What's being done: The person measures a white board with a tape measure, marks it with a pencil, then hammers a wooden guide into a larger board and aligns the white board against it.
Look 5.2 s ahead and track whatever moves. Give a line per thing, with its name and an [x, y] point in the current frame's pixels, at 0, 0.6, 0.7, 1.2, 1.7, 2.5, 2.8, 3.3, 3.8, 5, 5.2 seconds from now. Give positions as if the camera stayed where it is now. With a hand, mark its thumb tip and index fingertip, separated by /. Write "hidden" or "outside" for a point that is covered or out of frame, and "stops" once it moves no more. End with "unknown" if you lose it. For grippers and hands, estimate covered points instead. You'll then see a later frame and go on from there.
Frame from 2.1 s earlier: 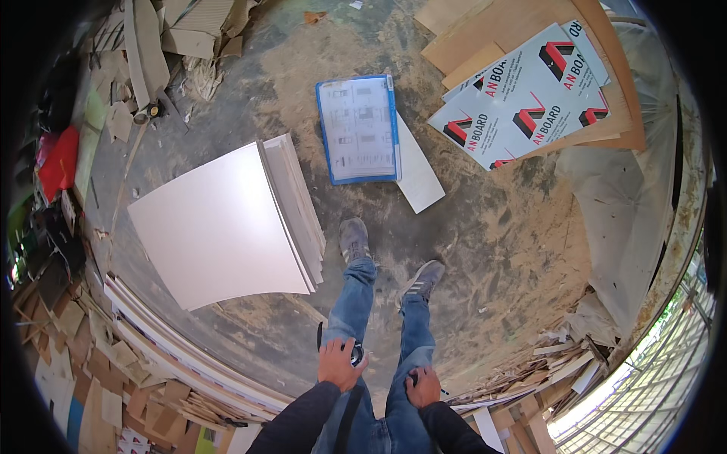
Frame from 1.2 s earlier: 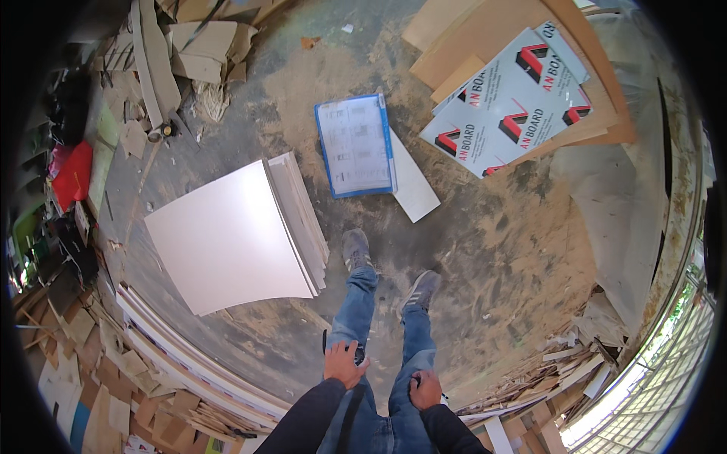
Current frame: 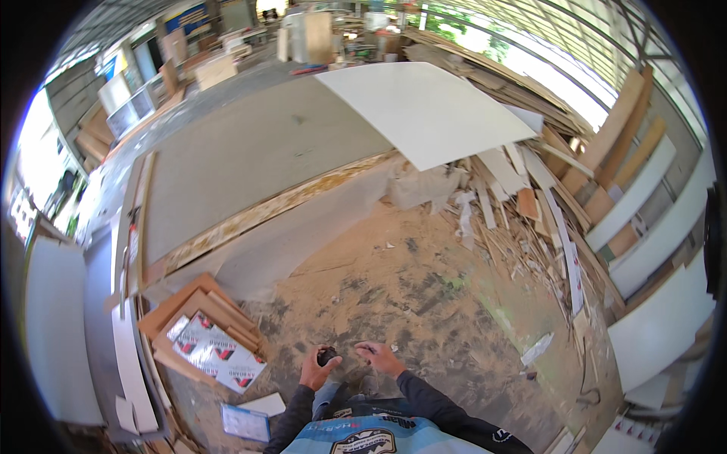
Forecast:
black tape measure with yellow blade: [326, 356] [390, 261] [392, 241] [403, 187] [437, 166] [402, 163] [413, 164] [412, 173] [409, 183] stops
blue pencil: hidden hidden [444, 251] [487, 194] [464, 171] hidden hidden hidden [467, 149] [433, 167] [437, 160]
left hand: [339, 360]/[326, 350] [396, 264]/[395, 263] [397, 245]/[394, 245] [408, 188]/[406, 190] [442, 162]/[439, 167] [389, 184]/[386, 186] [410, 174]/[407, 176] [408, 184]/[404, 188] [412, 180]/[410, 186] stops
right hand: [360, 351]/[358, 349] [411, 261]/[414, 264] [439, 237]/[441, 238] [493, 178]/[493, 183] [455, 161]/[455, 167] [509, 154]/[512, 159] [510, 152]/[512, 158] [510, 153]/[512, 157] [458, 137]/[457, 137] [426, 172]/[423, 173] [429, 165]/[425, 166]

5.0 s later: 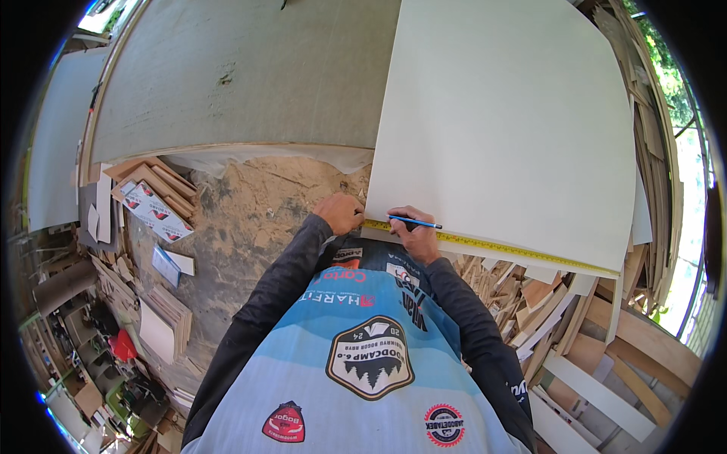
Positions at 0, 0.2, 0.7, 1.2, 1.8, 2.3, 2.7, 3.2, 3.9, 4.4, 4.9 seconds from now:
black tape measure with yellow blade: [357, 213] [357, 213] [356, 212] [357, 211] [357, 212] [357, 211] [355, 211] [355, 210] [355, 208] [379, 196] [370, 190]
blue pencil: [415, 221] [434, 214] [440, 216] [408, 224] [405, 224] [404, 225] [404, 225] [450, 223] [524, 259] [566, 238] [400, 193]
left hand: [363, 219]/[360, 216] [362, 219]/[361, 216] [361, 218]/[360, 215] [362, 218]/[360, 214] [361, 217]/[360, 215] [361, 217]/[360, 214] [360, 216]/[359, 215] [360, 216]/[358, 216] [358, 215]/[358, 215] [388, 200]/[384, 198] [376, 181]/[381, 187]
right hand: [394, 221]/[390, 216] [414, 211]/[407, 207] [418, 209]/[415, 204] [391, 222]/[390, 217] [389, 223]/[388, 220] [389, 223]/[388, 220] [388, 223]/[387, 220] [433, 215]/[426, 214] [511, 247]/[506, 255] [553, 221]/[549, 223] [385, 204]/[388, 190]

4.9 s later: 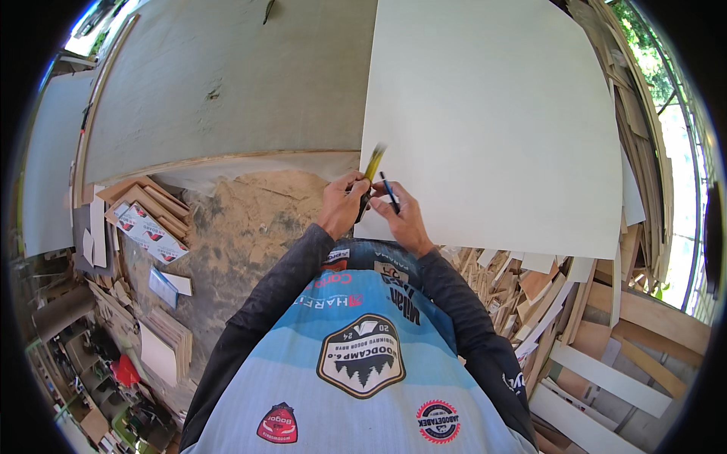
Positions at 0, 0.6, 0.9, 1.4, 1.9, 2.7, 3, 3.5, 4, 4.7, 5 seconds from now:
black tape measure with yellow blade: [359, 191] [387, 218] [437, 218] [478, 232] [479, 235] [477, 234] [452, 234] [326, 226] [226, 270] [138, 259] [94, 226]
blue pencil: [389, 191] [383, 208] [428, 206] [466, 225] [466, 229] [467, 230] [440, 231] [312, 211] [329, 231] hidden hidden
left hand: [364, 182]/[369, 188] [381, 205]/[383, 197] [355, 196]/[356, 196] [362, 214]/[357, 212] [360, 214]/[351, 211] [351, 211]/[351, 211] [357, 210]/[353, 209] [305, 220]/[322, 218] [210, 260]/[222, 259] [128, 255]/[136, 254] [93, 217]/[97, 221]
right hand: [375, 202]/[377, 190] [388, 231]/[393, 211] [433, 225]/[442, 212] [472, 237]/[478, 223] [472, 240]/[477, 223] [471, 238]/[475, 223] [447, 238]/[451, 225] [313, 224]/[322, 219] [329, 236]/[335, 239] [230, 206]/[241, 208] [156, 184]/[166, 183]

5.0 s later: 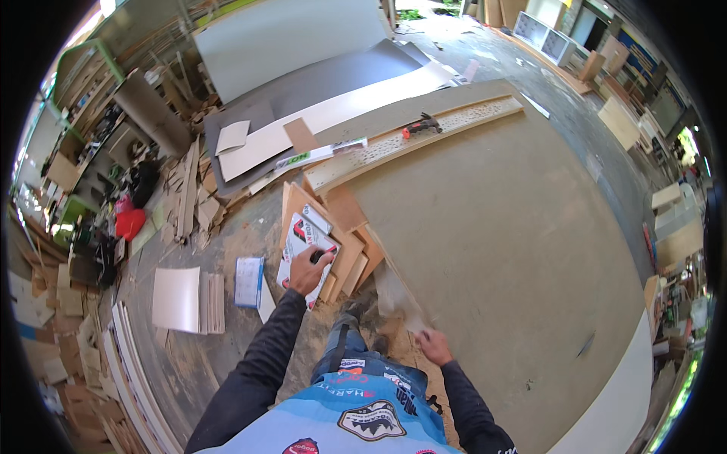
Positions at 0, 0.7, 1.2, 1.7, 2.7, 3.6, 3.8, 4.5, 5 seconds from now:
black tape measure with yellow blade: [318, 257] [354, 160] [315, 193] [311, 187] [314, 181] [369, 277] [392, 313] hidden hidden
claw hammer with red and black handle: [420, 126] [420, 126] [413, 139] [357, 234] [347, 200] [446, 312] [471, 357] [467, 403] [505, 396]
long T-shaped wooden guide: [415, 138] [415, 138] [409, 131] [413, 137] [408, 137] [463, 194] [492, 230] [551, 310] [521, 309]
left hand: [331, 254]/[325, 256] [358, 166]/[357, 156] [323, 194]/[313, 177] [320, 188]/[306, 173] [327, 186]/[311, 177] [391, 281]/[373, 271] [413, 318]/[398, 307] [426, 372]/[431, 374] [424, 362]/[428, 362]
right hand: [415, 334]/[418, 340] [392, 155]/[396, 157] [403, 152]/[419, 152] [343, 243]/[346, 250] [344, 217]/[347, 215] [435, 321]/[435, 314] [458, 361]/[462, 355] [437, 402]/[457, 391] [506, 386]/[492, 381]

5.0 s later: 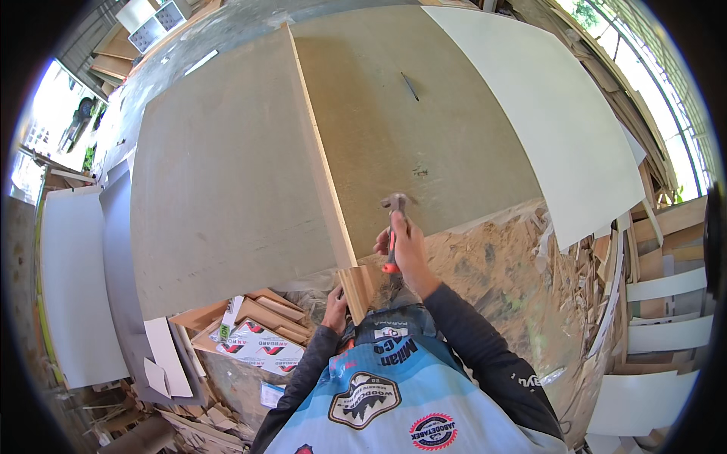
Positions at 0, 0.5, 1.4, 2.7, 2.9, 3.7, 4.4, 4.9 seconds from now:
claw hammer with red and black handle: [395, 227] [381, 248] [376, 230] [344, 218] [343, 195] [325, 186] [317, 189] [297, 154]
long T-shaped wooden guide: [323, 170] [321, 169] [317, 169] [296, 175] [298, 189] [293, 203] [290, 213] [296, 229]
left hand: [350, 288]/[356, 280] [348, 293]/[354, 285] [343, 288]/[349, 284] [324, 317]/[326, 306] [322, 341]/[326, 330] [322, 369]/[324, 359] [319, 413]/[317, 394] [335, 440]/[335, 424]
right hand: [394, 214]/[387, 226] [381, 237]/[377, 243] [370, 221]/[363, 232] [343, 208]/[340, 217] [346, 188]/[340, 196] [324, 180]/[318, 193] [318, 182]/[313, 190] [299, 146]/[292, 158]

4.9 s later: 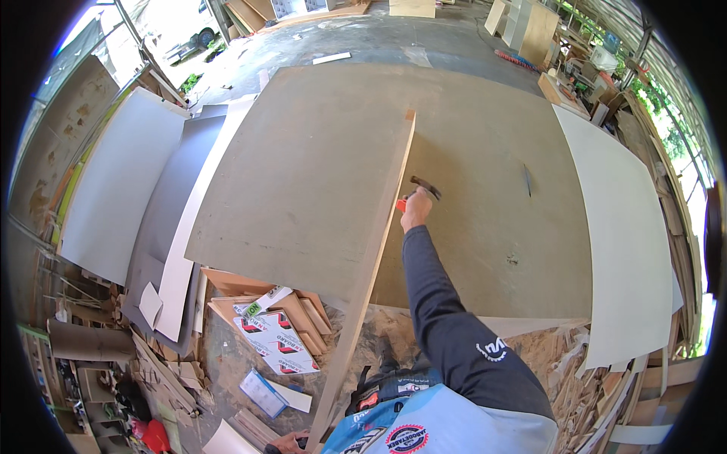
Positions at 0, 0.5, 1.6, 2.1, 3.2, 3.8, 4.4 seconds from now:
black tape measure with yellow blade: [302, 443] [296, 438] [367, 354] [446, 362] [474, 336] [521, 310] [527, 301]
claw hammer with red and black handle: [417, 194] [406, 197] [455, 333] [547, 339] [547, 338] [550, 332] [556, 331]
long T-shaped wooden guide: [371, 255] [366, 254] [420, 224] [484, 225] [504, 224] [502, 218] [509, 215]
left hand: outside/[312, 441] [300, 452]/[309, 435] [382, 367]/[380, 348] [467, 372]/[437, 344] [486, 344]/[474, 328] [537, 304]/[523, 277] [544, 298]/[531, 280]
right hand: [421, 188]/[411, 195] [406, 189]/[400, 197] [429, 360]/[428, 343] [526, 353]/[531, 349] [534, 340]/[536, 348] [537, 332]/[537, 341] [544, 331]/[542, 339]

